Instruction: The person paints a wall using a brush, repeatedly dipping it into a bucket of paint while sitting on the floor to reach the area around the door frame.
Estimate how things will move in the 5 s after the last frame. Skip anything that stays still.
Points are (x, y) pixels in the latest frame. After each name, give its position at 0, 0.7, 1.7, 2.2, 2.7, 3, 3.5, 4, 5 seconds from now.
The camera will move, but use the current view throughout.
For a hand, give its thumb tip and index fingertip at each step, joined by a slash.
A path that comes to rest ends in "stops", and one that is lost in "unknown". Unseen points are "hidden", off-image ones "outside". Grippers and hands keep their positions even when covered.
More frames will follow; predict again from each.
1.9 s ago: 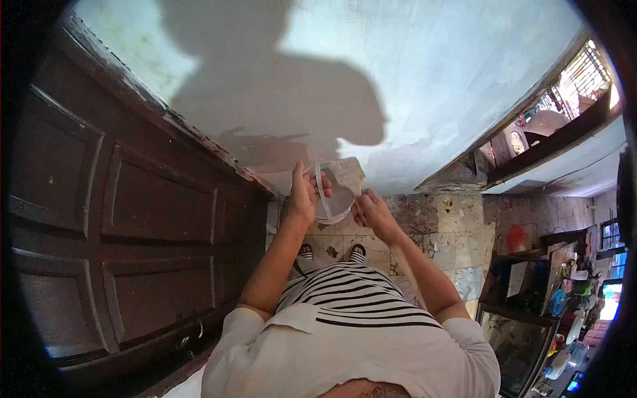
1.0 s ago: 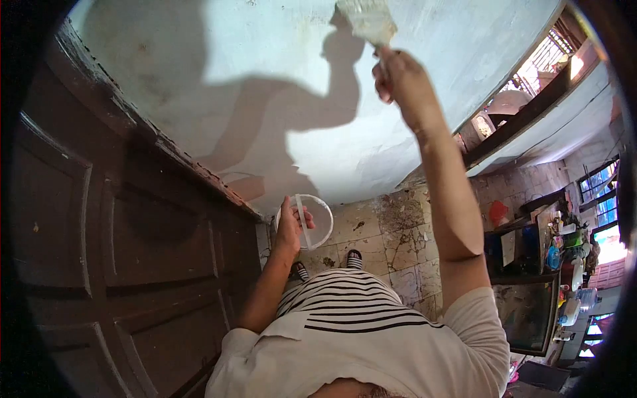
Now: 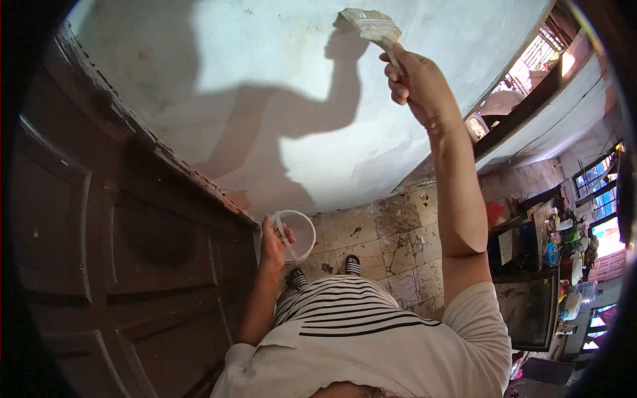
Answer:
small white paint bucket: (292, 237) (295, 237) (274, 240) (273, 239) (272, 240) (269, 244) (267, 240) (270, 239) (276, 229)
wide paintbrush: (383, 40) (352, 141) (317, 157) (299, 21) (302, 138) (299, 154) (286, 41) (326, 160) (302, 209)
left hand: (265, 214)/(284, 223) (267, 216)/(286, 224) (252, 220)/(269, 228) (251, 219)/(266, 226) (250, 220)/(266, 227) (248, 221)/(264, 229) (248, 220)/(262, 227) (252, 218)/(264, 226) (246, 207)/(271, 216)
right hand: (397, 43)/(380, 61) (354, 141)/(354, 154) (318, 156)/(316, 170) (310, 21)/(305, 53) (303, 144)/(298, 163) (297, 155)/(293, 167) (292, 50)/(288, 79) (329, 159)/(321, 173) (315, 206)/(321, 202)

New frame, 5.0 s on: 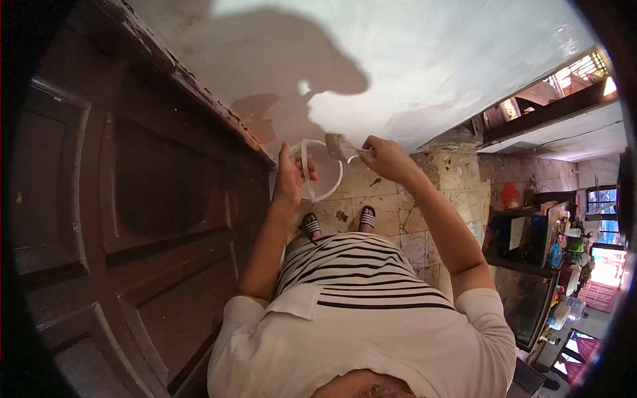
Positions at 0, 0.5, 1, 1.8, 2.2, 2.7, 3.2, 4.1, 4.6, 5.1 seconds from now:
small white paint bucket: (316, 171) (308, 180) (304, 176) (310, 178) (299, 176) (287, 170) (268, 177) (247, 194) (246, 199) (244, 202)
wide paintbrush: (347, 151) (330, 159) (313, 166) (313, 148) (314, 163) (311, 157) (262, 105) (80, 43) (232, 111) (93, 7)
left hand: (282, 142)/(310, 155) (265, 136)/(304, 150) (258, 136)/(299, 150) (269, 132)/(307, 145) (263, 134)/(299, 145) (250, 131)/(285, 141) (233, 148)/(266, 156) (219, 175)/(247, 177) (219, 178)/(246, 182) (218, 183)/(244, 186)
right hand: (363, 150)/(369, 146) (304, 162)/(304, 160) (315, 160)/(320, 155) (312, 162)/(312, 150) (312, 153)/(313, 159) (327, 165)/(322, 165) (271, 119)/(271, 125) unknown

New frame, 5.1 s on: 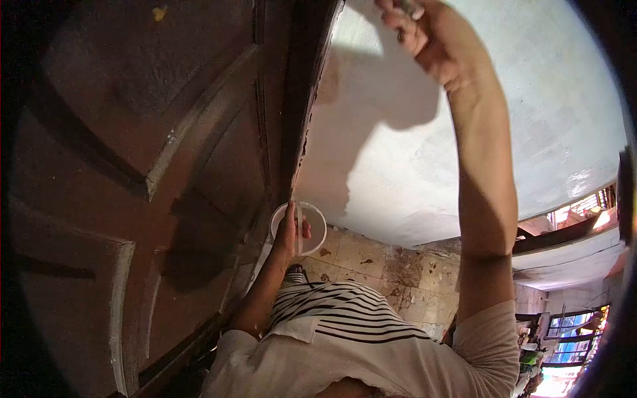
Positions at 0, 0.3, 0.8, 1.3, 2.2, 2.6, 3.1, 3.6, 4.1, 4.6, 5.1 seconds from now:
small white paint bucket: (302, 229) (299, 229) (292, 236) (294, 235) (293, 240) (293, 239) (295, 239) (299, 236) stops
wide paintbrush: (406, 7) (372, 14) (323, 147) (401, 1) (337, 160) (371, 80) (336, 128) (412, 23) (345, 166) (448, 28) (380, 122)
left hand: (289, 200)/(305, 215) (287, 201)/(303, 215) (281, 208)/(297, 222) (283, 206)/(299, 220) (279, 210)/(294, 226) (280, 211)/(295, 226) (281, 211)/(296, 225) (287, 208)/(301, 222) stops
right hand: outside (360, 28)/(350, 36) (317, 148)/(312, 159) outside (332, 158)/(323, 165) (372, 86)/(357, 97) (331, 122)/(327, 126) (415, 33)/(393, 41) (343, 162)/(334, 173) (455, 28)/(431, 32) (372, 135)/(361, 143)

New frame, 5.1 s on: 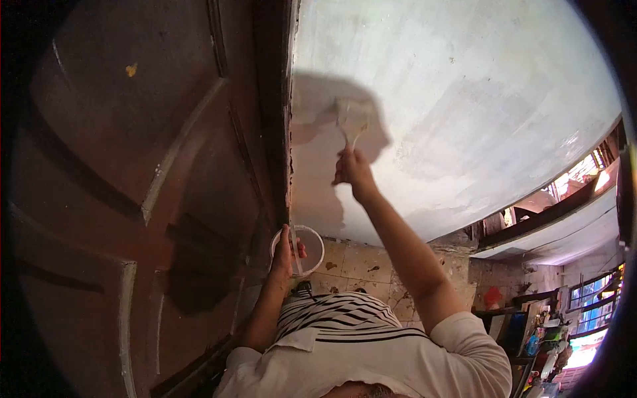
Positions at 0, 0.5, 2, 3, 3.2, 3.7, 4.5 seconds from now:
small white paint bucket: (300, 251) (299, 252) (306, 249) (346, 244) (359, 241) (389, 245) (393, 241)
wide paintbrush: (352, 129) (374, 119) (462, 5) (376, 234) (380, 242) (382, 237) (386, 230)
left hand: (283, 225)/(298, 237) (284, 225)/(298, 239) (292, 221)/(305, 236) (330, 212)/(341, 227) (343, 205)/(356, 223) (378, 197)/(389, 223) (378, 194)/(391, 219)
right hand: (346, 142)/(338, 153) (375, 112)/(368, 118) (462, 7)/(442, 14) (386, 239)/(390, 235) (393, 241)/(393, 241) (377, 225)/(378, 223) (387, 225)/(388, 221)

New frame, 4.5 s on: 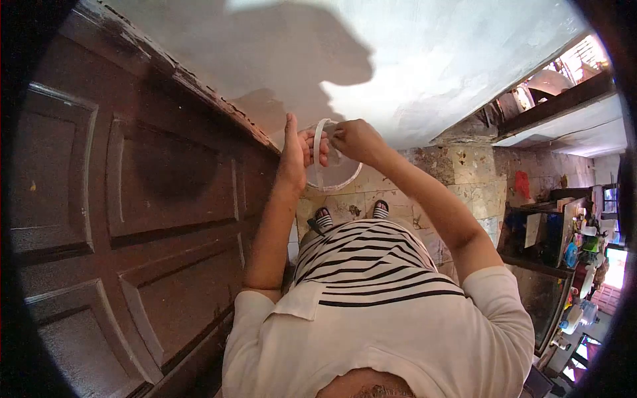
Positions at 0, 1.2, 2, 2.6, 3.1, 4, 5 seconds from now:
small white paint bucket: (331, 161) (339, 159) (331, 158) (300, 163) (285, 173) (287, 176) (281, 179)
wide paintbrush: (336, 145) (338, 146) (344, 150) (323, 70) hidden (311, 32) (296, 81)
left hand: (285, 113)/(326, 133) (295, 109)/(331, 128) (284, 113)/(316, 130) (267, 131)/(297, 143) (253, 144)/(281, 155) (257, 148)/(282, 160) (252, 153)/(277, 165)
right hand: (334, 139)/(338, 133) (336, 143)/(340, 151) (357, 158)/(353, 165) (336, 80)/(331, 92) unknown

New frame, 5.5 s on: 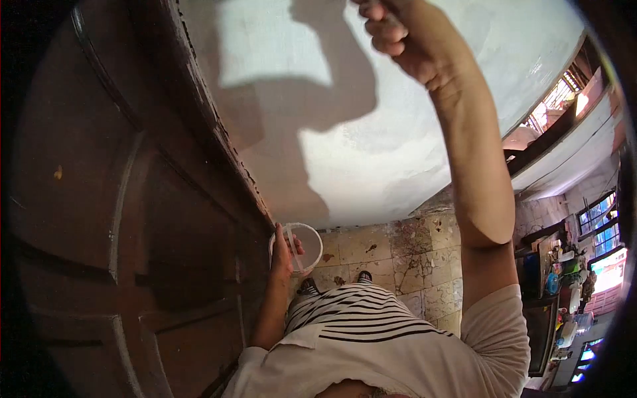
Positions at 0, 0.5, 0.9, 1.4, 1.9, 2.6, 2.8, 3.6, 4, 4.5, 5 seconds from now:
small white paint bucket: (298, 249) (301, 244) (299, 245) (299, 247) (307, 245) (310, 245) (307, 244) (293, 241) (293, 238) (292, 240) (287, 240)
wide paintbrush: (386, 14) (363, 119) (348, 162) (362, 84) (344, 179) (350, 146) (339, 178) (319, 173) (315, 145) (311, 182) (296, 151)
right hand: outside/(367, 2) (368, 133)/(356, 146) (351, 162)/(343, 175) (369, 97)/(357, 115) (345, 182)/(337, 193) (352, 154)/(343, 167) (340, 181)/(334, 194) (321, 179)/(317, 193) (317, 153)/(311, 169) (312, 184)/(307, 198) (298, 162)/(294, 176)

